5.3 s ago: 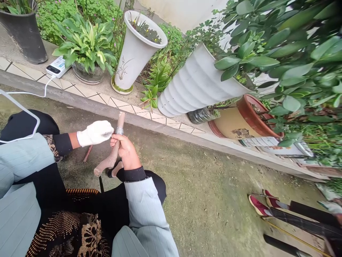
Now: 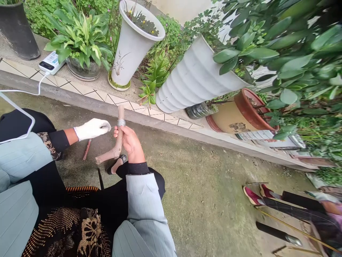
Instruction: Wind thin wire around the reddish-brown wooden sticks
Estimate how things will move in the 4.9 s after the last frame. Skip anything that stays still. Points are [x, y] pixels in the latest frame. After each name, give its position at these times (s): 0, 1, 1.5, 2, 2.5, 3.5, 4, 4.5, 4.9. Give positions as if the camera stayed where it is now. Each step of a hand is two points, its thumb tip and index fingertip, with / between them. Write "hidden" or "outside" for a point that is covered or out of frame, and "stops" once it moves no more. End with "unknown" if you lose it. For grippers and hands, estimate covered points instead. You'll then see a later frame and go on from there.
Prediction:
thick bent wooden stick: [120, 137] [123, 134] [118, 135] [118, 135] [118, 135] [115, 134] [117, 131] [122, 127] [121, 126]
left hand: [109, 129]/[109, 129] [108, 134]/[108, 138] [109, 128]/[111, 126] [110, 128]/[109, 126] [109, 126]/[109, 124] [110, 122]/[107, 122] [109, 120]/[108, 120] [109, 127]/[110, 128] [112, 131]/[111, 133]
right hand: [119, 126]/[119, 127] [120, 127]/[121, 125] [114, 126]/[118, 127] [115, 126]/[119, 126] [115, 125]/[118, 126] [116, 125]/[116, 123] [115, 126]/[116, 119] [118, 125]/[119, 121] [117, 128]/[119, 122]

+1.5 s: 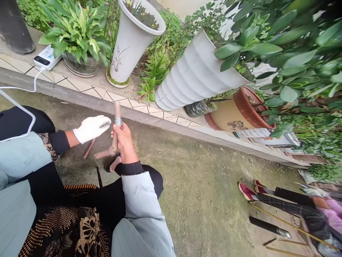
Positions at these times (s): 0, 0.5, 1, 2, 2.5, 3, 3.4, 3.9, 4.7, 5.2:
thick bent wooden stick: [116, 133] [117, 133] [116, 133] [114, 132] [115, 129] [121, 125] [119, 123] [108, 149] [117, 141] [138, 123]
thin silver wire: [118, 121] [118, 122] [118, 121] [118, 120] [117, 121] [120, 118] [118, 120] [106, 150] [115, 141] [137, 115]
left hand: [108, 125]/[109, 124] [109, 126]/[108, 123] [107, 124]/[107, 121] [108, 120]/[105, 120] [107, 117]/[106, 117] [107, 125]/[109, 126] [110, 129]/[109, 131] [102, 140]/[102, 142] [106, 140]/[103, 142] [108, 139]/[105, 141]
right hand: [113, 124]/[117, 124] [113, 123]/[117, 124] [113, 123]/[117, 124] [114, 123]/[114, 120] [113, 124]/[114, 117] [117, 123]/[117, 118] [115, 126]/[117, 119] [110, 155]/[112, 154] [116, 145]/[118, 145] [135, 119]/[132, 124]

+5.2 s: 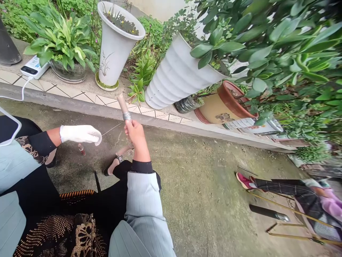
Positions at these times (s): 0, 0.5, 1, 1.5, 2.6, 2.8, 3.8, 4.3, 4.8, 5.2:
thick bent wooden stick: [129, 124] [106, 152] [113, 145] [131, 126] [104, 155] [131, 133] [133, 124] [110, 150] [112, 142] [117, 132]
thin silver wire: [127, 116] [102, 153] [110, 145] [128, 121] [100, 157] [127, 123] [131, 115] [106, 149] [108, 142] [116, 123]
left hand: [99, 142]/[97, 144] [97, 137]/[94, 141] [98, 133]/[94, 137] [100, 139]/[95, 143] [99, 130]/[95, 134] [101, 134]/[98, 139] [102, 136]/[98, 140] unknown
right hand: [125, 120]/[124, 125] [109, 157]/[108, 154] [114, 149]/[116, 149] [127, 126]/[127, 128] [109, 160]/[110, 159] [126, 131]/[122, 133] [128, 124]/[125, 126] [110, 155]/[108, 152] [111, 146]/[113, 148] [116, 131]/[116, 134]

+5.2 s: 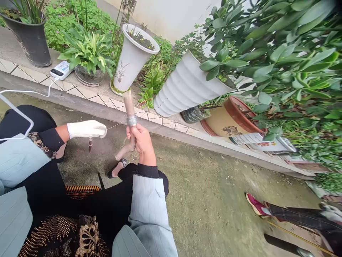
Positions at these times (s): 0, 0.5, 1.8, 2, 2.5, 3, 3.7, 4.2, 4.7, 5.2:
thick bent wooden stick: [133, 128] [111, 144] [134, 132] [132, 128] [121, 138] [125, 130] [139, 129] [115, 147] [138, 128] [114, 148]
thin silver wire: [131, 121] [107, 144] [131, 124] [130, 123] [117, 136] [122, 128] [140, 119] [113, 147] [136, 121] [111, 147]
left hand: [106, 135]/[102, 138] [102, 134]/[97, 137] [105, 131]/[102, 135] [106, 137]/[102, 141] [106, 133]/[101, 136] [106, 143]/[101, 147] [107, 139]/[104, 142] [105, 131]/[102, 134] [107, 141]/[103, 145] [106, 130]/[103, 134]
right hand: [132, 127]/[130, 131] [112, 149]/[113, 149] [130, 130]/[127, 133] [130, 127]/[130, 130] [119, 144]/[115, 141] [123, 134]/[124, 134] [137, 123]/[136, 127] [117, 151]/[117, 151] [134, 125]/[134, 129] [118, 151]/[116, 150]

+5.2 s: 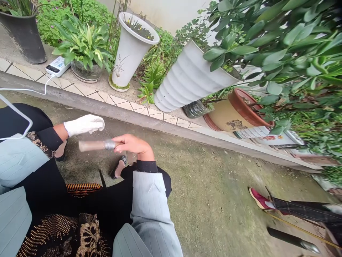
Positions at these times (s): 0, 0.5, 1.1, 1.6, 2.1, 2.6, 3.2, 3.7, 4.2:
thick bent wooden stick: [113, 146] [135, 125] [131, 131] [118, 140] [139, 125] [116, 142] [132, 127] [122, 141] [121, 133]
thin silver wire: [110, 145] [132, 119] [127, 124] [115, 139] [139, 115] [113, 142] [130, 121] [118, 140] [119, 132]
right hand: [116, 149]/[115, 148] [131, 124]/[131, 127] [127, 132]/[124, 133] [120, 144]/[121, 145] [138, 122]/[134, 124] [117, 146]/[119, 147] [130, 126]/[129, 128] [122, 146]/[118, 142] [121, 138]/[123, 139]

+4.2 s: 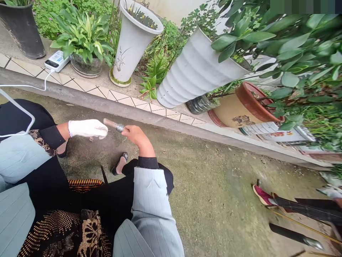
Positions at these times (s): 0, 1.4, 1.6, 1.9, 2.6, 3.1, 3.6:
thick bent wooden stick: [122, 129] [119, 143] [145, 118] [127, 127] [142, 122] [113, 148] [133, 124]
thin silver wire: [120, 128] [115, 142] [146, 108] [125, 125] [142, 112] [110, 148] [130, 119]
left hand: [107, 135]/[100, 139] [104, 119]/[101, 125] [108, 132]/[102, 137] [107, 133]/[100, 137] [107, 131]/[101, 136] [104, 124]/[100, 128] [107, 133]/[101, 137]
right hand: [122, 134]/[124, 135] [119, 148]/[115, 144] [144, 113]/[139, 115] [126, 130]/[127, 132] [138, 117]/[137, 120] [117, 153]/[116, 152] [130, 124]/[130, 127]

